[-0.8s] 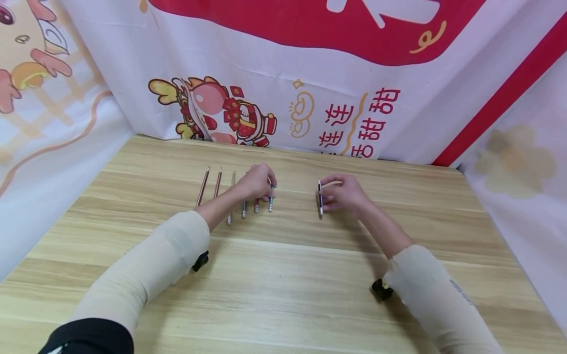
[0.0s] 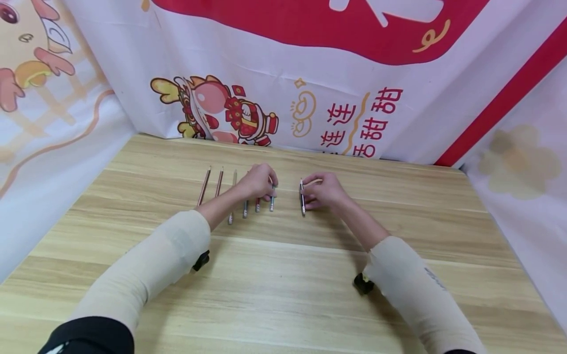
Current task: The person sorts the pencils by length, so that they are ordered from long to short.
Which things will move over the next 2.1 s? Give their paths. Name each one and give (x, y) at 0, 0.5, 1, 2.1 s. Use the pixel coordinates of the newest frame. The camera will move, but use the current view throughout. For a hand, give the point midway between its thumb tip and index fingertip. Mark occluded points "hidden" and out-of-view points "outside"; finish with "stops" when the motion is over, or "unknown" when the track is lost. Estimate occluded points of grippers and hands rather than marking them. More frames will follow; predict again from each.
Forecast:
short black pencil: (302, 198) (292, 198) (287, 197) (285, 198)
right hand: (297, 188) (287, 188) (282, 187) (279, 189)

